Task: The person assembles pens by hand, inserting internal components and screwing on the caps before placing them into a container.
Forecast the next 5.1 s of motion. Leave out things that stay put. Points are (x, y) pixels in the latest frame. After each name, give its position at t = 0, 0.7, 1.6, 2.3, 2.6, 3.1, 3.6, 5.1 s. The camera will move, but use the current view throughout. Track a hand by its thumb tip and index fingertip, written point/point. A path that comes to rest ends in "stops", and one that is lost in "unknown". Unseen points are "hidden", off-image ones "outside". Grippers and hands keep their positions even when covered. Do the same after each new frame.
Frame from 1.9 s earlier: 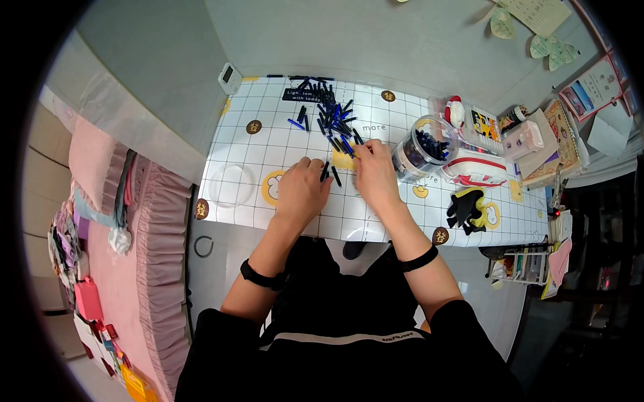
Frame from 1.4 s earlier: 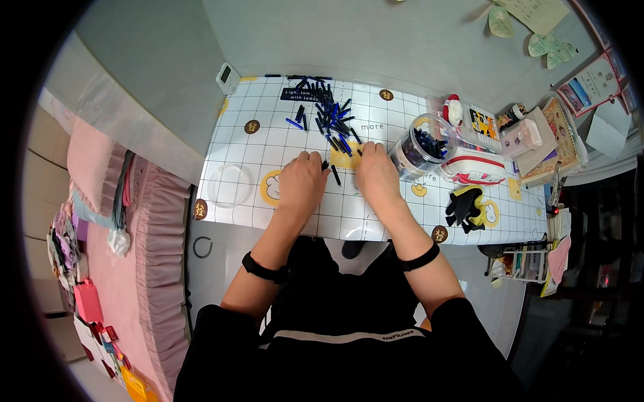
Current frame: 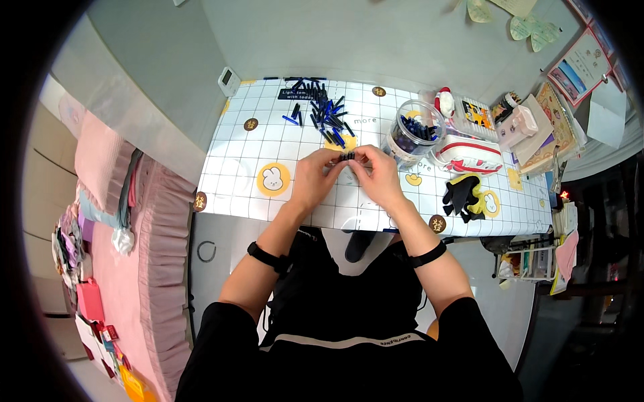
bunch of dark ink cartridges: (346, 157) (345, 161) (346, 167) (348, 163) (375, 147) hidden hidden hidden
left hand: (363, 161)/(360, 153) (357, 166)/(355, 155) (359, 170)/(360, 159) (360, 164)/(361, 153) (388, 153)/(394, 140) (428, 119)/(432, 110) (335, 125)/(334, 103) (335, 169)/(341, 158)
right hand: (370, 160)/(373, 151) (367, 166)/(367, 153) (368, 171)/(367, 156) (368, 164)/(370, 153) (402, 153)/(405, 141) (444, 120)/(445, 111) (391, 151)/(391, 139) (367, 167)/(367, 158)

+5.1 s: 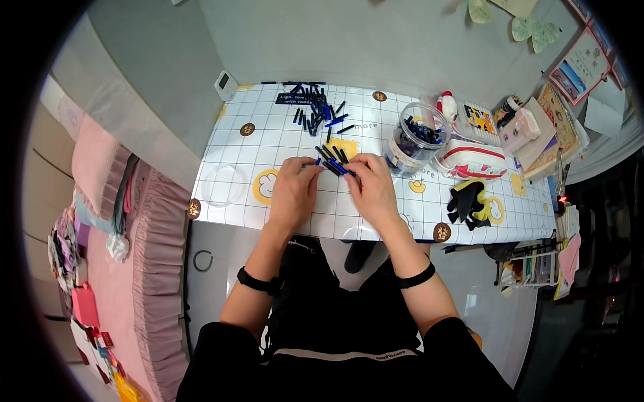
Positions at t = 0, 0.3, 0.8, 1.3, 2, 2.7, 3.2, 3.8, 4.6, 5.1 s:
bunch of blue and black ink cartridges: (335, 167) (334, 168) (334, 173) (336, 173) (334, 171) (322, 182) (330, 172) (342, 166) stops
left hand: (333, 177)/(340, 165) (326, 176)/(338, 161) (342, 181)/(346, 171) (334, 179)/(345, 169) (334, 186)/(340, 184) (331, 193)/(330, 183) (339, 182)/(337, 175) (356, 170)/(354, 162) stops

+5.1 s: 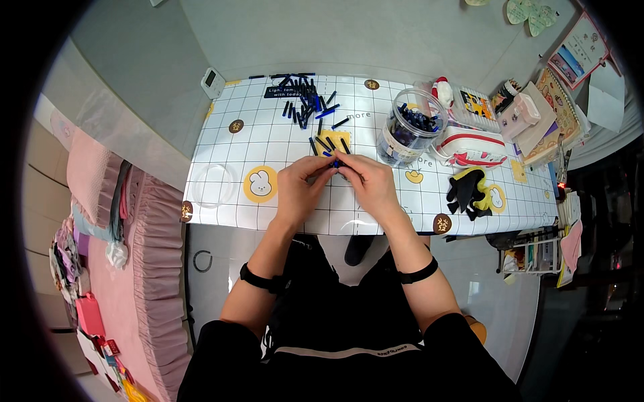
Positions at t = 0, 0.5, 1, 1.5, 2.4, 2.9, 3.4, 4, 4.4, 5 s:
bunch of blue and black ink cartridges: (336, 164) (337, 167) (337, 167) (358, 150) hidden hidden hidden hidden hidden hidden
bunch of blue and black ink cartridges: (324, 147) (324, 147) (324, 147) (324, 147) (324, 147) (332, 156) (328, 159) (329, 162) (328, 162) (325, 169)
left hand: (350, 167)/(351, 155) (352, 170)/(352, 160) (352, 169)/(352, 159) (374, 154)/(378, 141) (330, 132)/(341, 119) (332, 163)/(345, 149) (327, 163)/(338, 155) (334, 169)/(343, 161) (342, 170)/(342, 162) (336, 181)/(329, 175)
right hand: (361, 168)/(356, 148) (360, 171)/(355, 151) (358, 169)/(357, 154) (384, 155)/(389, 141) (393, 149)/(390, 137) (364, 164)/(362, 153) (363, 165)/(366, 158) (367, 157)/(366, 147) (384, 162)/(377, 146) (353, 157)/(358, 150)

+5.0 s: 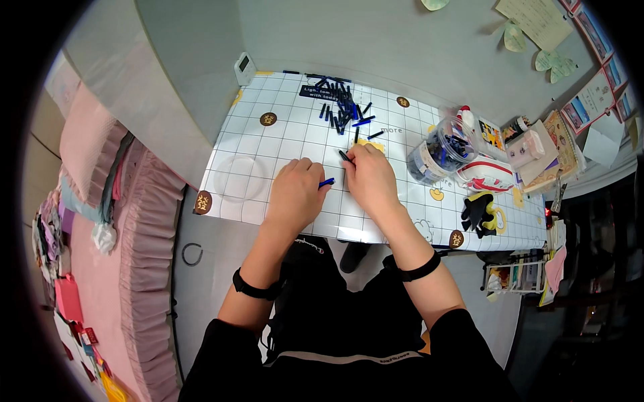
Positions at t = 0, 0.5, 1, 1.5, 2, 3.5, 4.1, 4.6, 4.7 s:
bunch of blue and black ink cartridges: (334, 171) (333, 174) (355, 164) (342, 170) (345, 171) (383, 155) hidden hidden hidden
left hand: (343, 185)/(338, 178) (348, 178)/(341, 174) (368, 170)/(363, 164) (356, 176)/(355, 166) (359, 177)/(360, 163) (394, 162)/(400, 146) (443, 127)/(446, 118) (359, 116)/(357, 99) (336, 128)/(335, 103)
right hand: (363, 162)/(369, 157) (388, 151)/(390, 144) (377, 172)/(383, 167) (367, 176)/(369, 168) (369, 178)/(370, 165) (408, 166)/(414, 156) (454, 129)/(457, 123) (391, 143)/(391, 131) (360, 149)/(376, 123)

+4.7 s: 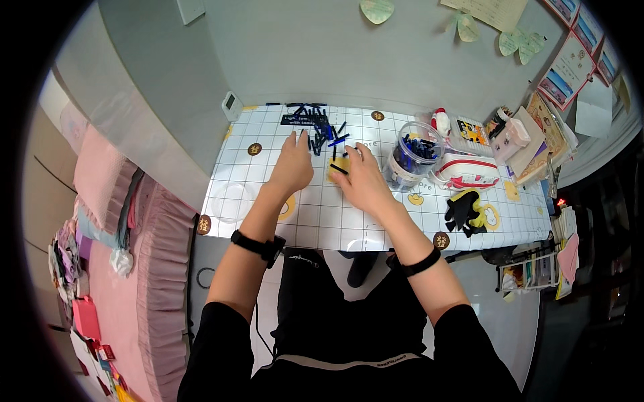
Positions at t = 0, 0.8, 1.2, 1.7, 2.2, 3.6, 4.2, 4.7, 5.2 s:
bunch of dark ink cartridges: hidden (331, 178) (343, 188) (340, 191) (341, 192) (336, 192) (319, 205) (332, 195) (347, 190)
left hand: (329, 152)/(326, 128) (334, 195)/(344, 180) (346, 206)/(350, 191) (349, 205)/(343, 179) (347, 206)/(343, 183) (331, 203)/(335, 193) (323, 202)/(322, 192) (334, 201)/(333, 194) (359, 194)/(356, 186)
right hand: (352, 169)/(365, 143) (365, 193)/(357, 171) (368, 199)/(371, 176) (363, 204)/(371, 181) (367, 204)/(374, 185) (381, 191)/(382, 179) (356, 211)/(352, 205) (371, 195)/(370, 186) (371, 196)/(374, 188)

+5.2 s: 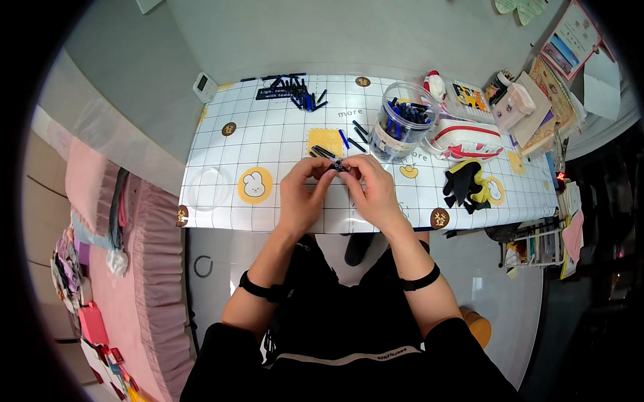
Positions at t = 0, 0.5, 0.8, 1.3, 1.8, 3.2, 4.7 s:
bunch of dark ink cartridges: (337, 166) (334, 183) (336, 183) (334, 179) (332, 181) hidden hidden
small bunch of black ink cartridges: (322, 153) (322, 153) (322, 153) (322, 153) (322, 153) hidden (327, 165)
left hand: (350, 170)/(347, 161) (344, 187)/(341, 177) (346, 186)/(344, 175) (345, 181)/(345, 170) (345, 183)/(345, 172) (405, 101)/(408, 92) (345, 174)/(338, 152)
right hand: (363, 171)/(365, 163) (356, 187)/(357, 178) (358, 189)/(356, 176) (357, 184)/(356, 170) (355, 185)/(356, 170) (427, 105)/(428, 92) (359, 174)/(362, 166)

